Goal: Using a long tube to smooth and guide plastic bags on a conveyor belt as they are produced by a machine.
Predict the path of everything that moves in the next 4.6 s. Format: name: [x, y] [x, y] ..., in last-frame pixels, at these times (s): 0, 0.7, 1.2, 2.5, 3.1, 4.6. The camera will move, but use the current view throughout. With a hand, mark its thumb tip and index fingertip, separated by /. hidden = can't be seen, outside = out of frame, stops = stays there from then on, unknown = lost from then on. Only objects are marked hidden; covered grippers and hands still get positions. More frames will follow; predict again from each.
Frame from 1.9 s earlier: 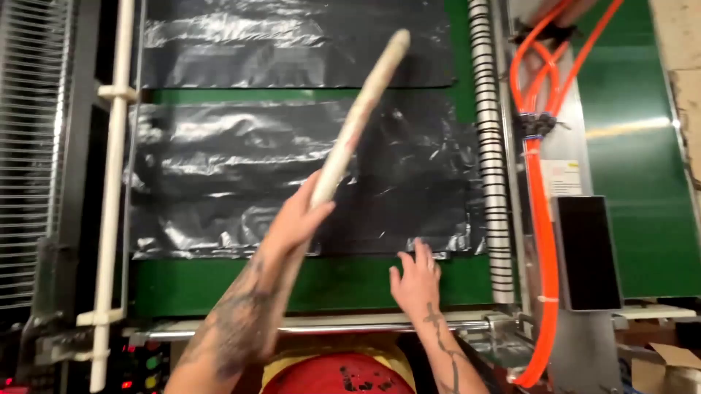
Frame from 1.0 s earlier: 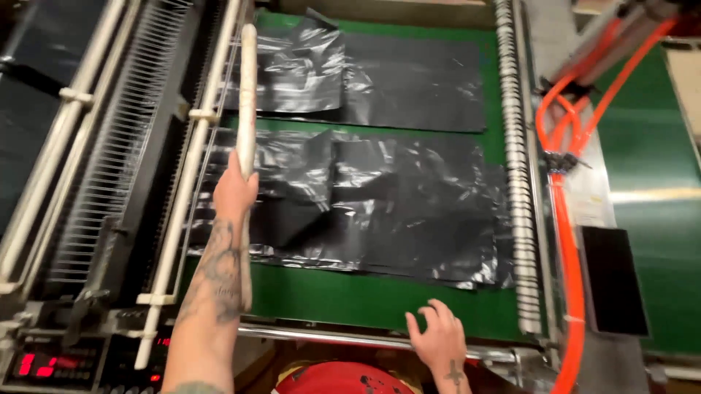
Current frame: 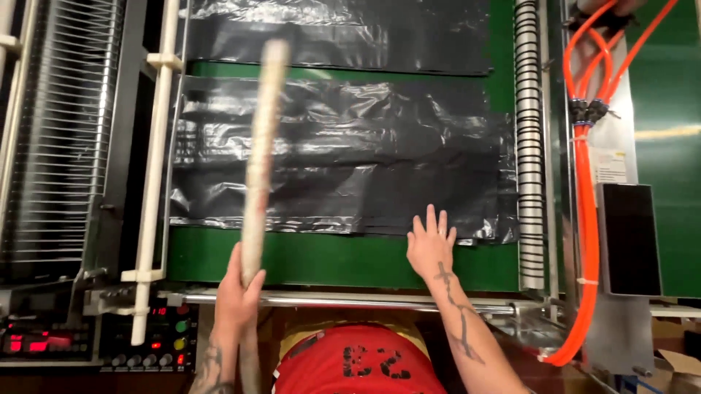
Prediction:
long white tube: [255, 219] [221, 128] [420, 161] [282, 129] [358, 173] [287, 165]
left hand: [264, 273]/[238, 242] [237, 145]/[204, 120] [429, 167]/[422, 136] [290, 138]/[266, 116] [369, 198]/[353, 166] [273, 211]/[308, 188]
right hand: [412, 236]/[417, 219] [403, 237]/[413, 219] [404, 241]/[414, 225] [402, 238]/[415, 224] [409, 240]/[427, 211] [287, 244]/[307, 192]

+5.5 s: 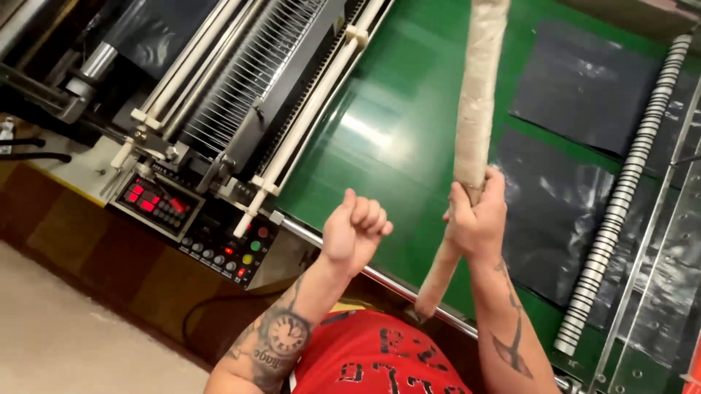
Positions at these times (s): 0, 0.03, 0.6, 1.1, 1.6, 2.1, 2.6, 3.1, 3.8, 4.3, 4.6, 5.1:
long white tube: [472, 153] [473, 153] [371, 114] [479, 141] [424, 192] [349, 194] [346, 194] [391, 100] [473, 177] [363, 189] [339, 117] [512, 191]
left hand: [345, 188]/[353, 224] [346, 190]/[354, 225] [380, 155]/[360, 133] [487, 144]/[479, 129] [413, 211]/[414, 184] [342, 225]/[335, 197] [341, 217]/[337, 194] [395, 115]/[384, 91] [466, 185]/[471, 164] [353, 225]/[344, 200] [342, 142]/[328, 116] [537, 182]/[532, 159]
right hand: [458, 187]/[473, 173] [460, 189]/[473, 175] [415, 256]/[418, 257] [442, 235]/[458, 217] [499, 248]/[518, 243] [471, 257]/[494, 244] [477, 252]/[496, 243] [474, 251]/[487, 240] [484, 250]/[489, 252] [495, 259]/[503, 244] [474, 251]/[494, 250] [472, 259]/[492, 253]

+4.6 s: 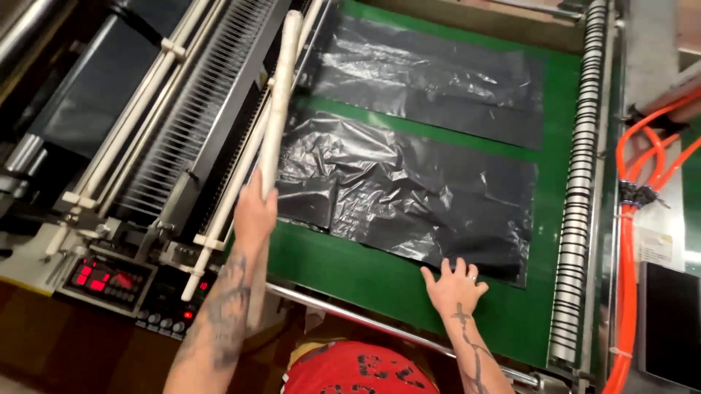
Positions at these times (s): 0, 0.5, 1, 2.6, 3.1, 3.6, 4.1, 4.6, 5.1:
long white tube: [268, 170] [445, 205] [365, 240] [370, 235] [261, 188] [320, 152] [431, 214] [321, 235] [280, 158]
left hand: [275, 192]/[258, 170] [464, 194]/[456, 173] [348, 272]/[351, 246] [358, 256]/[363, 231] [272, 205]/[259, 180] [326, 160]/[317, 142] [441, 216]/[445, 204] [317, 269]/[313, 242] [288, 173]/[272, 153]

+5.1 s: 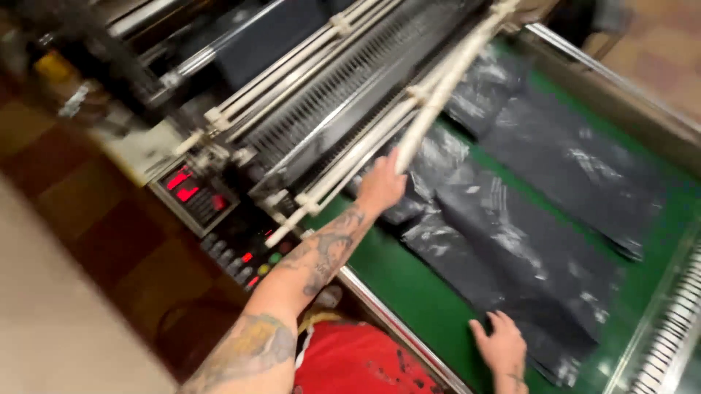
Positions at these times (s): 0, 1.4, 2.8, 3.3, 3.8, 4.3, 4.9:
long white tube: [402, 159] [363, 180] [408, 229] [373, 159] [515, 271] [423, 258] [383, 177]
left hand: [404, 175]/[396, 151] [364, 202]/[355, 176] [396, 258]/[392, 231] [376, 178]/[366, 153] [525, 281]/[521, 256] [406, 280]/[414, 252] [380, 197]/[378, 169]
right hand: [474, 323]/[488, 314] [470, 322]/[484, 311] [475, 320]/[489, 314] [475, 320]/[484, 313] [476, 326]/[485, 317] [488, 320]/[515, 319] [473, 319]/[491, 317]

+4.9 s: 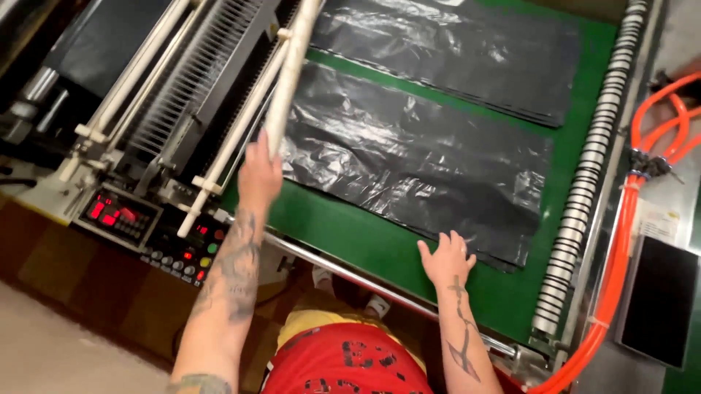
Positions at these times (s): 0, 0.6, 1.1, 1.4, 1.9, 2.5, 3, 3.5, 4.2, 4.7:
long white tube: [273, 137] [462, 164] [351, 212] [295, 186] [295, 111] [452, 167] [295, 185] [293, 181] [288, 175] [281, 180]
left hand: [279, 158]/[264, 130] [472, 168]/[466, 145] [341, 237]/[345, 209] [299, 209]/[286, 187] [301, 129]/[288, 107] [458, 174]/[457, 151] [292, 212]/[292, 188] [292, 208]/[284, 186] [290, 202]/[281, 179] [283, 197]/[275, 175]
right hand: [421, 244]/[441, 236] [427, 251]/[442, 239] [431, 247]/[458, 232] [437, 238]/[461, 226] [417, 248]/[437, 234] [425, 247]/[439, 235] [435, 243]/[446, 229] [440, 242]/[456, 228] [429, 276]/[437, 277] [396, 290]/[411, 275]

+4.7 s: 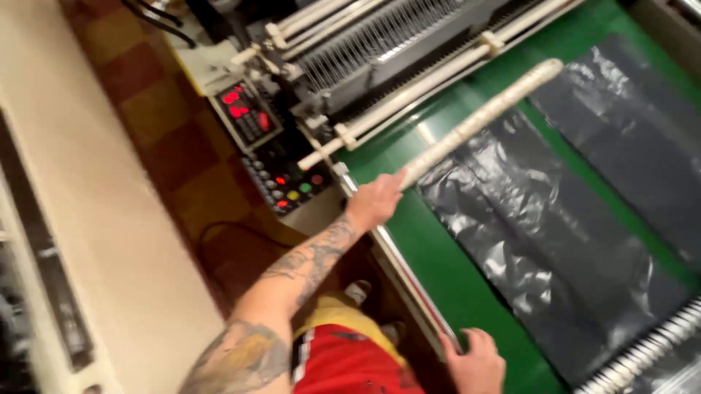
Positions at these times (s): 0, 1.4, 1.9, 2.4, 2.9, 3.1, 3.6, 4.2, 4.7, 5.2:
long white tube: [407, 177] [548, 210] [482, 241] [415, 199] [410, 198] [442, 146] [531, 205] [466, 236] [402, 137] [500, 178]
left hand: [400, 193]/[404, 169] [548, 217]/[548, 205] [458, 247]/[477, 232] [391, 221]/[400, 201] [393, 215]/[401, 194] [418, 176]/[420, 153] [538, 209]/[538, 192] [434, 250]/[456, 234] [393, 172]/[393, 147] [504, 185]/[507, 161]
right hand: [444, 335]/[465, 332] [457, 325]/[464, 332] [470, 325]/[481, 326] [482, 303]/[511, 305] [476, 305]/[506, 305] [477, 304]/[505, 305] [474, 312]/[501, 307] [483, 312]/[505, 310] [479, 314]/[500, 310] [483, 315]/[497, 311]

